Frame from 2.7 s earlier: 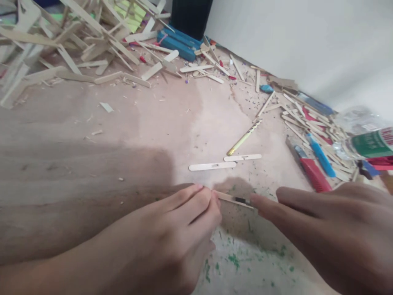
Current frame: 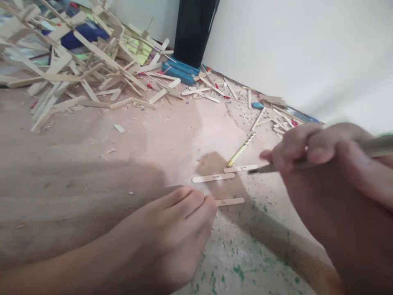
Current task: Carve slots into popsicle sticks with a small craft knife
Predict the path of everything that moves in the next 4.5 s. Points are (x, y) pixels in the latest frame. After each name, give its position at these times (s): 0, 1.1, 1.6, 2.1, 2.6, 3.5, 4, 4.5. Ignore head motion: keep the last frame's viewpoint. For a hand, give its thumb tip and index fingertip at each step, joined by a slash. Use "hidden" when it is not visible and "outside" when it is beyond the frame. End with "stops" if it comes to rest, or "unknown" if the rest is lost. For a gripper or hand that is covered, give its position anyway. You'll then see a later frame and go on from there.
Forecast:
small craft knife with wooden handle: (301, 163) (235, 197) (218, 203) (232, 201) (233, 201) (323, 220) hidden hidden
wooden popsicle stick: (222, 202) (224, 203) (224, 203) hidden hidden (218, 209) (237, 233) (237, 233)
left hand: (211, 230)/(209, 220) (210, 224)/(206, 219) (210, 228)/(206, 221) (209, 225)/(206, 220) (209, 225)/(203, 227) (201, 228)/(219, 222) unknown
right hand: (323, 144)/(297, 167) (286, 146)/(300, 210) (279, 174)/(287, 237) (302, 155)/(304, 217) (313, 174)/(304, 230) unknown

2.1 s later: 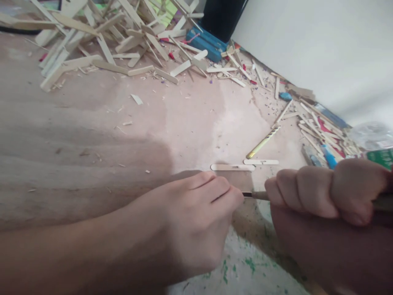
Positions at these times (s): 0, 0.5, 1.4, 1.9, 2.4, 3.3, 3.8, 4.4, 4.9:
small craft knife with wooden handle: (262, 195) (261, 196) hidden hidden hidden hidden (299, 198) hidden (270, 204)
wooden popsicle stick: hidden hidden (240, 201) (268, 230) (268, 230) (268, 230) (268, 230) (239, 198) (244, 200)
left hand: (228, 216)/(221, 211) (227, 216)/(218, 218) (222, 219)/(239, 215) unknown
right hand: (392, 150)/(364, 225) outside/(357, 239) unknown

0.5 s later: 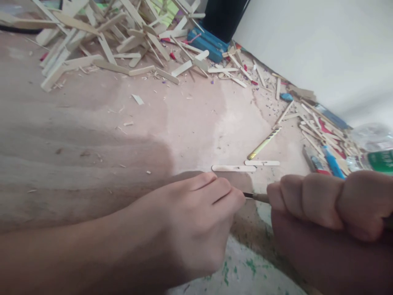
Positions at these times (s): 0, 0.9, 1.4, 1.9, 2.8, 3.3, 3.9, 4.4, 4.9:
small craft knife with wooden handle: (263, 197) hidden hidden hidden hidden (300, 200) hidden (272, 206) (266, 206)
wooden popsicle stick: hidden (241, 203) (270, 232) (270, 232) (270, 232) (270, 232) (240, 199) (245, 201) (246, 201)
left hand: (228, 217)/(219, 219) (223, 220)/(240, 217) unknown

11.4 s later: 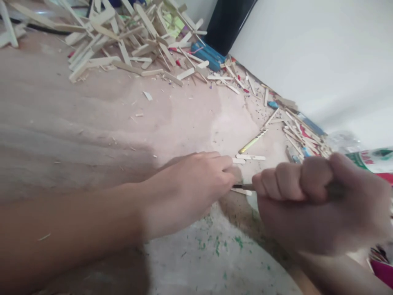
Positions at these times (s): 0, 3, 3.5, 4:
small craft knife with wooden handle: (249, 187) (284, 179) hidden hidden
wooden popsicle stick: (236, 190) (235, 189) (226, 189) (234, 185)
left hand: (207, 184)/(219, 196) (211, 186)/(218, 197) (212, 188)/(214, 197) (218, 177)/(219, 197)
right hand: (310, 140)/(325, 198) (294, 156)/(290, 178) unknown

